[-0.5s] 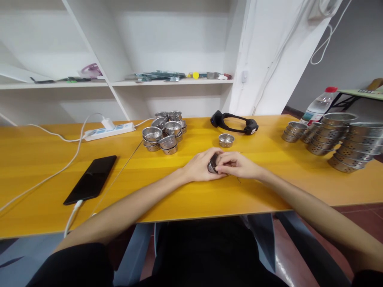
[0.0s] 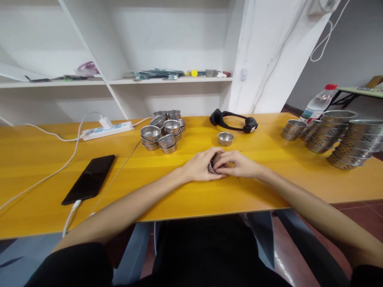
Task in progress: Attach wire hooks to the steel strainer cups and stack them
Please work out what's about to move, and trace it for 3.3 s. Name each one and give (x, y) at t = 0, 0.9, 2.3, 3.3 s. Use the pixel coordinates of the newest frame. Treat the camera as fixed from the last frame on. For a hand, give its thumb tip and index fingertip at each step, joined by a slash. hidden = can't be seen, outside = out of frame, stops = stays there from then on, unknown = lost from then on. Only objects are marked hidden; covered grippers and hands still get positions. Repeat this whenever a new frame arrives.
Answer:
small steel strainer cup with wire hook: (212, 163) (214, 165) (213, 161) (199, 145)
left hand: (225, 177)/(224, 153) (224, 176)/(226, 153) (222, 170)/(223, 150) (205, 150)/(198, 141)
right hand: (216, 172)/(214, 175) (215, 166)/(215, 170) (216, 164)/(219, 171) (219, 156)/(223, 164)

